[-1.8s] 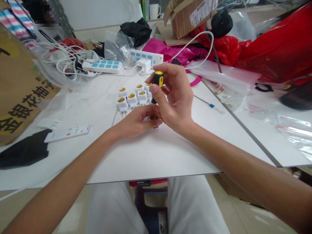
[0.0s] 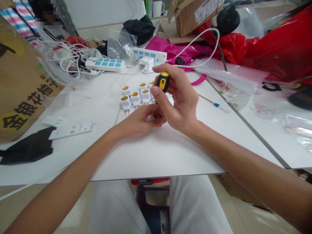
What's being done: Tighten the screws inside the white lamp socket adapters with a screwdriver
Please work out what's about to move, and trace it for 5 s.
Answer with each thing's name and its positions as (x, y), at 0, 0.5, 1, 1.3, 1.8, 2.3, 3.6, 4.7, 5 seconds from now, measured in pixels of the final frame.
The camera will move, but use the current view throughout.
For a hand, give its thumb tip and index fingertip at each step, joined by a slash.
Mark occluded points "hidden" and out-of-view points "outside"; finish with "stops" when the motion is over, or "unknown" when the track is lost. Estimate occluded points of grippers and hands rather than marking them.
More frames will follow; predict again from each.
right hand: (154, 91)/(152, 72) (159, 88)/(157, 69) (163, 88)/(154, 68) (154, 92)/(154, 71) (158, 91)/(156, 71) (161, 89)/(160, 71) (158, 89)/(160, 72) (162, 86)/(158, 70) (164, 85)/(159, 71)

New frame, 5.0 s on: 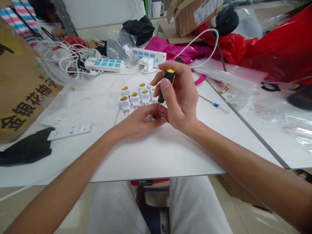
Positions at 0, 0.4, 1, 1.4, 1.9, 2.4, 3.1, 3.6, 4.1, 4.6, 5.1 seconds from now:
black and yellow screwdriver: (164, 90) (163, 92) (174, 82) (176, 81) (173, 80) (157, 87) (170, 81) (167, 82) (165, 83) (162, 86) (160, 87)
white lamp socket adapter: (156, 119) (156, 119) (154, 115) stops
brass threaded socket sleeve: (156, 116) (156, 116) (154, 112) (152, 110) (153, 111) (153, 111) (152, 112) (153, 112) stops
left hand: (166, 122)/(169, 121) (165, 122)/(166, 121) (165, 119)/(164, 111) (162, 115)/(160, 112) (156, 101)/(153, 105) (133, 81)/(135, 93) (160, 120)/(156, 110) (160, 122)/(153, 114) (160, 122)/(151, 118) (161, 121)/(155, 119) (161, 121)/(154, 119)
right hand: (163, 85)/(158, 72) (162, 87)/(158, 73) (179, 64)/(179, 61) (181, 63)/(180, 65) (181, 58)/(181, 69) (156, 77)/(162, 89) (171, 68)/(179, 83) (169, 71)/(177, 85) (167, 69)/(176, 86) (163, 69)/(173, 88) (161, 72)/(171, 89)

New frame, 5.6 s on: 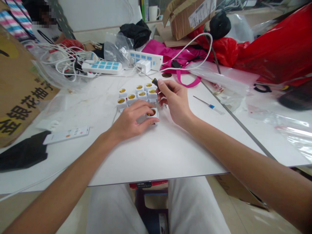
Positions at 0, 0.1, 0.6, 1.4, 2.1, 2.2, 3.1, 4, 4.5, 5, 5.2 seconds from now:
black and yellow screwdriver: (156, 83) (158, 81) (157, 80) (172, 84) (171, 88) (171, 88) (161, 81) (178, 72) (181, 67) (179, 70) (182, 67)
white lamp socket adapter: (152, 116) (152, 115) (147, 105) (168, 71) (163, 79) (162, 80) (148, 93) (160, 82) (161, 79) (159, 84) (163, 77)
brass threaded socket sleeve: (152, 112) (151, 111) (145, 101) (152, 89) (158, 77) (158, 78) hidden (150, 86) (153, 81) (151, 87) (155, 78)
left hand: (160, 122)/(154, 118) (160, 121)/(155, 116) (155, 112)/(151, 108) (169, 79)/(165, 80) (163, 73)/(161, 69) (152, 72)/(157, 68) (136, 75)/(153, 72) (150, 86)/(155, 82) (150, 82)/(149, 95) (150, 78)/(150, 93) (159, 65)/(155, 92)
right hand: (158, 74)/(158, 89) (160, 73)/(159, 89) (153, 78)/(154, 95) (168, 64)/(163, 77) (164, 71)/(161, 79) (163, 70)/(159, 81) (142, 98)/(158, 98) (155, 80)/(169, 89) (161, 71)/(170, 88) (156, 78)/(168, 89) (163, 70)/(170, 86)

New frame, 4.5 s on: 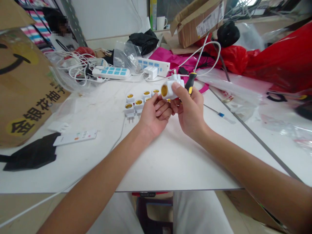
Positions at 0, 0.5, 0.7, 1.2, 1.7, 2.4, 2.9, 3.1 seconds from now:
black and yellow screwdriver: (193, 77) (190, 79) (194, 77) (196, 77) (202, 74) (211, 67) (209, 68) (208, 68)
white lamp socket adapter: (173, 88) (170, 92) (174, 87) (177, 87) (179, 84) (181, 82) (184, 82) (181, 82)
left hand: (159, 90)/(157, 102) (159, 85)/(159, 100) (170, 75)/(164, 100) (175, 88)/(161, 102) (176, 92)/(169, 102) (185, 88)/(168, 101) (186, 88)/(173, 100) (185, 87)/(170, 99)
right hand: (172, 81)/(179, 96) (167, 87)/(178, 97) (174, 79)/(180, 95) (172, 81)/(182, 92) (173, 84)/(187, 89) (173, 85)/(191, 86) unknown

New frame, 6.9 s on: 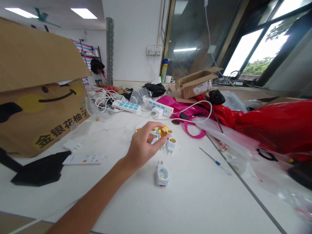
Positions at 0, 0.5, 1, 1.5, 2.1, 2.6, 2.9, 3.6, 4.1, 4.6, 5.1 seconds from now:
black and yellow screwdriver: hidden hidden (208, 130) (176, 143) (175, 137) (176, 136) (175, 137) (186, 136) (182, 144) (176, 145) (171, 146)
white lamp socket adapter: (162, 175) (162, 175) (162, 175) (162, 175) (162, 175) (162, 175) (165, 171) (167, 161) stops
brass threaded socket sleeve: (164, 131) (156, 134) (153, 130) (159, 137) (167, 134) (169, 135) (167, 137) (169, 133) (168, 134) (162, 145) (162, 147)
left hand: (165, 136)/(162, 129) (160, 138)/(159, 130) (160, 134)/(155, 131) (164, 143)/(159, 134) (166, 157)/(163, 142) (165, 173)/(163, 162) (168, 166)/(166, 164) (172, 170)/(167, 158) (168, 172)/(162, 158) (163, 160)/(161, 147) (158, 149)/(163, 145)

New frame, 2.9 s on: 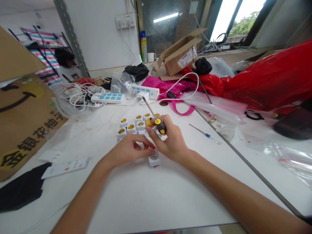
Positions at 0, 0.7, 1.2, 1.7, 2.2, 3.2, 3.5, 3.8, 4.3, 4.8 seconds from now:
black and yellow screwdriver: (157, 122) (170, 117) (166, 127) (160, 129) (155, 132) (155, 130) (151, 137) (150, 151) (153, 158) (164, 129)
white lamp socket adapter: (154, 158) (154, 148) (155, 148) stops
brass threaded socket sleeve: (149, 123) (151, 118) (149, 120) (148, 133) (147, 135) (140, 133) (140, 134) (148, 135) (152, 144) (155, 147)
left hand: (156, 152)/(155, 150) (161, 155)/(156, 144) (159, 157)/(152, 145) (152, 147)/(149, 134) (145, 137)/(148, 132) (138, 126)/(143, 143) (141, 123)/(141, 142) (151, 142)/(150, 138) (153, 155)/(155, 143) (154, 154)/(155, 142)
right hand: (147, 129)/(154, 127) (150, 123)/(159, 121) (153, 127)/(155, 125) (148, 138)/(153, 128) (149, 141)/(152, 131) (144, 137)/(145, 133) (149, 138)/(144, 137) (157, 145)/(151, 146) (162, 156)/(158, 156) (163, 134)/(164, 136)

